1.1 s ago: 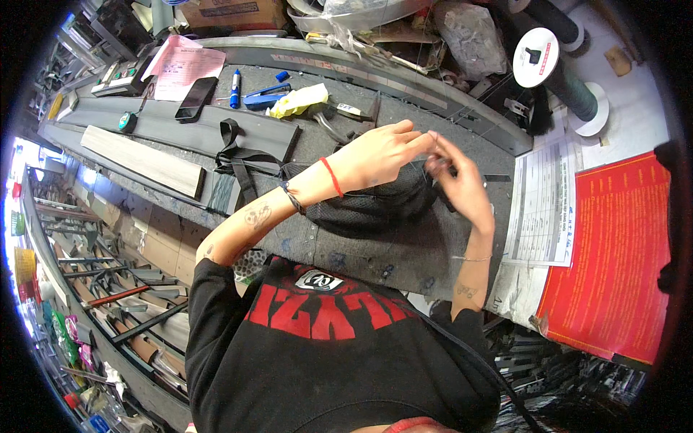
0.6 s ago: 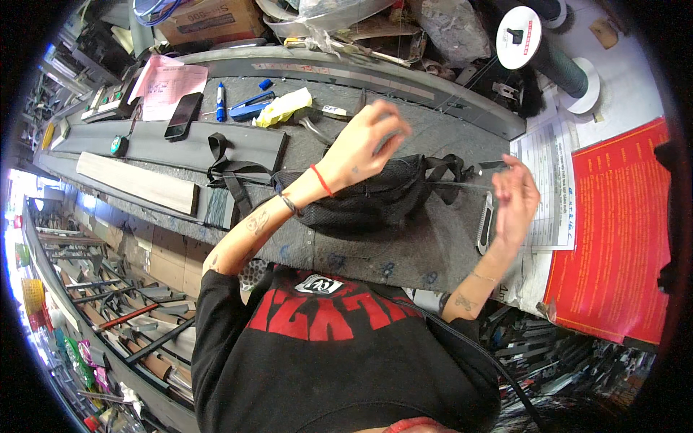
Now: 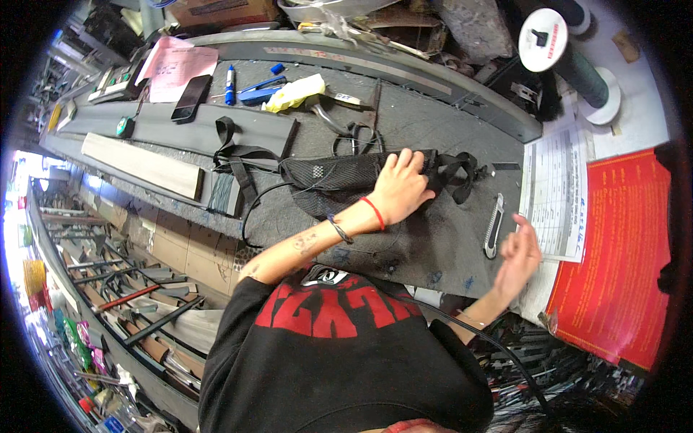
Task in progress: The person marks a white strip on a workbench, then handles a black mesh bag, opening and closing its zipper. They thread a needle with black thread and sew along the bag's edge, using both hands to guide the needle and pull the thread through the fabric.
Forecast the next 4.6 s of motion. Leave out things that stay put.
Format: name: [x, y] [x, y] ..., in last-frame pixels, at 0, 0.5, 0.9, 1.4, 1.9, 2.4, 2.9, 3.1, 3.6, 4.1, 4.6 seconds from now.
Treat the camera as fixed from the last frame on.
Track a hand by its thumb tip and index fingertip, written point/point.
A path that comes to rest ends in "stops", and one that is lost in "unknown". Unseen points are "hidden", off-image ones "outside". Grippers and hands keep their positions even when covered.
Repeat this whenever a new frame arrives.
sewing needle with black thread: [516, 225] [473, 182] [451, 193] [454, 189] [423, 190] [431, 181] [427, 181] stops
left hand: [431, 196]/[416, 182] [418, 184]/[406, 172] [419, 172]/[417, 173] [429, 197]/[426, 196] [423, 189]/[418, 192] [416, 180]/[411, 176] [404, 180]/[402, 176] [402, 179]/[403, 174] [401, 178]/[404, 175] [402, 177]/[411, 173] [412, 186]/[418, 175]
right hand: [529, 228]/[519, 217] [477, 188]/[470, 185] [465, 191]/[459, 192] [479, 188]/[474, 188] [424, 200]/[425, 187] [438, 190]/[436, 188] [432, 193]/[431, 194] [428, 192]/[426, 196] [425, 189]/[424, 195] [426, 188]/[425, 192] [425, 188]/[424, 189]

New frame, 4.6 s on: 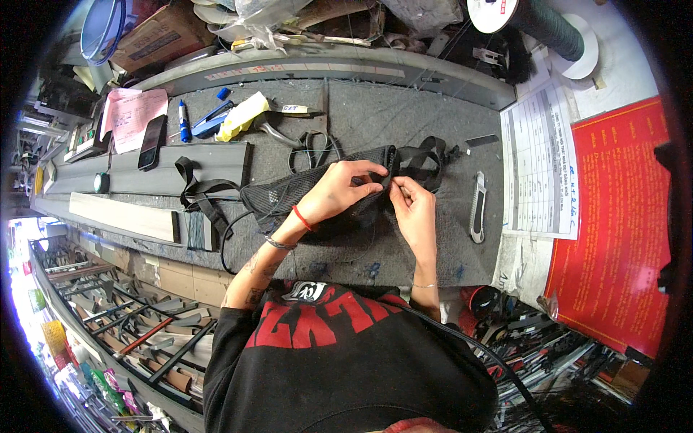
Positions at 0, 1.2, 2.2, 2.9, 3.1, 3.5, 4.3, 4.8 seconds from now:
sewing needle with black thread: [391, 181] [386, 167] [372, 165] [371, 168] [371, 167] [372, 156] [389, 139] [412, 153]
left hand: [376, 187]/[382, 174] [377, 177]/[377, 155] [355, 165]/[365, 151] [355, 167]/[363, 151] [356, 168]/[363, 153] [361, 162]/[367, 153] [387, 143]/[386, 130] [383, 180]/[402, 166]
right hand: [392, 185]/[391, 186] [390, 172]/[389, 165] [376, 167]/[378, 172] [376, 164]/[379, 171] [376, 163]/[381, 172] [380, 164]/[385, 169] [442, 166]/[446, 165] [411, 125]/[425, 118]

